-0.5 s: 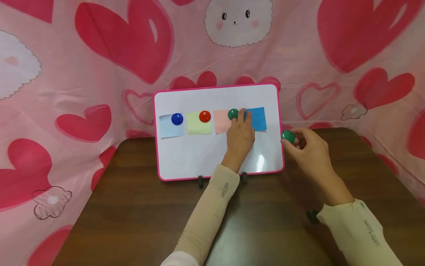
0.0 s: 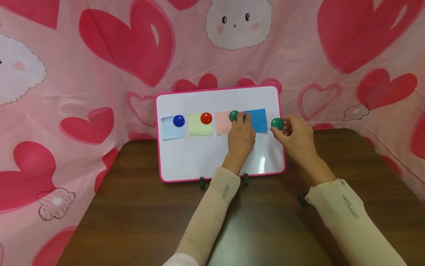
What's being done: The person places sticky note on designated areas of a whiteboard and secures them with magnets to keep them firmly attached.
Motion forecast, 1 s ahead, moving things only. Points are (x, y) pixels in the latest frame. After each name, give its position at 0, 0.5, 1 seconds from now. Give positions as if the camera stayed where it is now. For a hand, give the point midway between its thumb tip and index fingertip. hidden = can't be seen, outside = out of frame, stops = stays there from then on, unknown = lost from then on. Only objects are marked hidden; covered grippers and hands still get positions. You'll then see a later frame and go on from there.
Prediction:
green round magnet: (278, 124) (263, 116) (260, 115)
right hand: (277, 125) (264, 117) (262, 115)

